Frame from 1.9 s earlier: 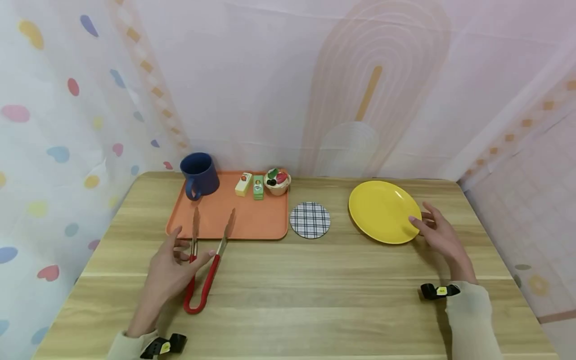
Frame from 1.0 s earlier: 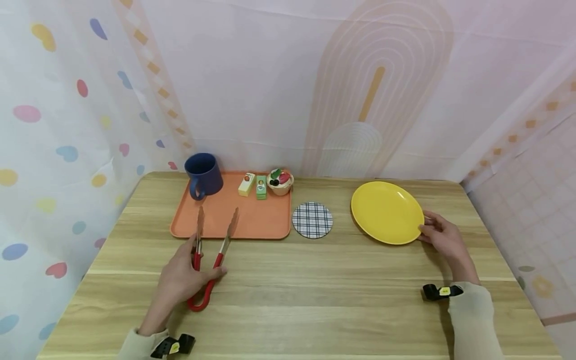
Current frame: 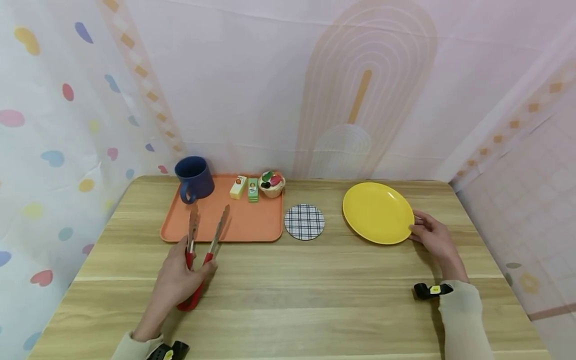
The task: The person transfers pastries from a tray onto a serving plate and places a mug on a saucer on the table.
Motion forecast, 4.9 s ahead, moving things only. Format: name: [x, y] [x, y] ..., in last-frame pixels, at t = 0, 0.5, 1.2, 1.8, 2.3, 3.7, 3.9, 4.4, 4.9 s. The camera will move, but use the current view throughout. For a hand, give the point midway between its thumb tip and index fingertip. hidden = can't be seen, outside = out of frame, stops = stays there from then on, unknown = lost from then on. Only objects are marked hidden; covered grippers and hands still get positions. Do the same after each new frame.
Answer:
metal tongs with red handles: [200, 254] [200, 248] [207, 234] [211, 225] [213, 220] [218, 215] stops
left hand: [193, 247] [195, 242] [202, 227] [202, 222] [207, 220] [213, 216] stops

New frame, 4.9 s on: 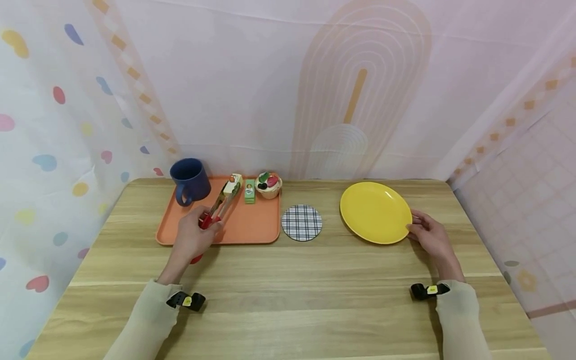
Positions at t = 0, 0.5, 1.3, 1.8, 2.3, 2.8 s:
metal tongs with red handles: [211, 217] [211, 216] [217, 215] [225, 215] [235, 214] [244, 213]
yellow and white cake slice: [232, 184] [234, 181] [242, 180] [252, 179] [261, 178] [272, 178]
left hand: [207, 217] [207, 218] [214, 217] [221, 217] [230, 215] [239, 214]

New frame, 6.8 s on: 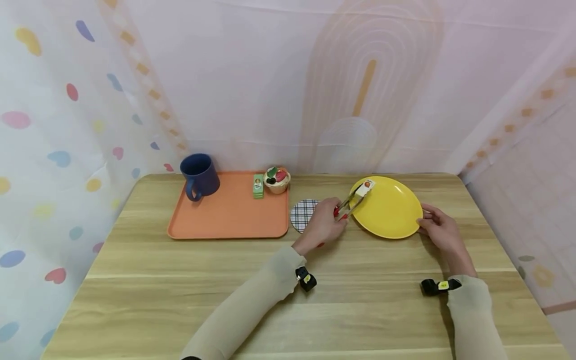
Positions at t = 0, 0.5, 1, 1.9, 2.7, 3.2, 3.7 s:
metal tongs with red handles: [341, 213] [345, 211] [348, 214] [345, 216] [340, 222] [334, 225] [324, 226]
left hand: [331, 213] [334, 213] [336, 216] [334, 217] [330, 221] [325, 224] [315, 223]

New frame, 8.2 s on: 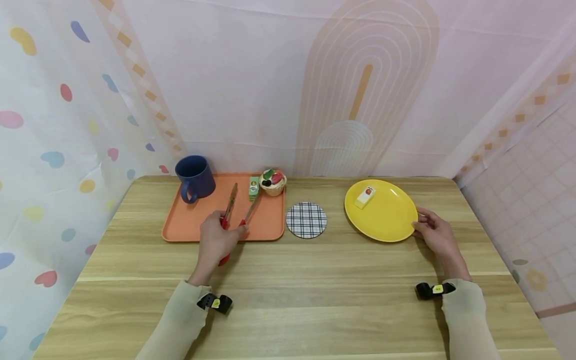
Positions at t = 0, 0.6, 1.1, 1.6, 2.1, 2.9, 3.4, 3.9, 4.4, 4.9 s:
metal tongs with red handles: [234, 222] [235, 217] [233, 216] [234, 214] [232, 213] [231, 212] [231, 212] [233, 211] [237, 211] [245, 212]
green cake slice: [254, 188] [253, 186] [250, 184] [248, 183] [248, 183] [249, 179] [250, 176] [252, 174] [257, 174] [267, 175]
left hand: [226, 221] [228, 218] [226, 216] [227, 214] [226, 214] [226, 211] [226, 211] [228, 210] [233, 210] [240, 211]

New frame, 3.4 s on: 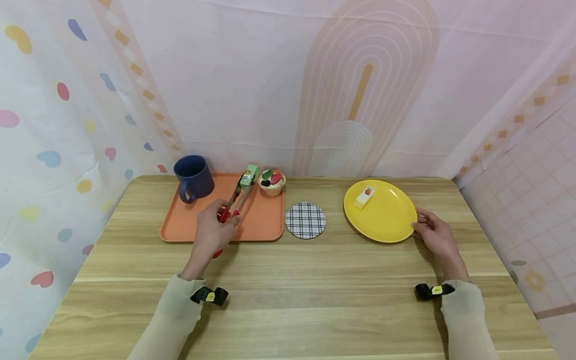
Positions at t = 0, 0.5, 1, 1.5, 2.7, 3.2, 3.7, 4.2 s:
metal tongs with red handles: [229, 212] [232, 211] [235, 211] [244, 212] [266, 219] [274, 219] [283, 220] [295, 220]
green cake slice: [249, 176] [251, 174] [256, 174] [266, 175] [291, 182] [300, 182] [310, 184] [321, 187]
left hand: [224, 211] [226, 210] [231, 210] [239, 211] [261, 218] [269, 217] [278, 219] [288, 220]

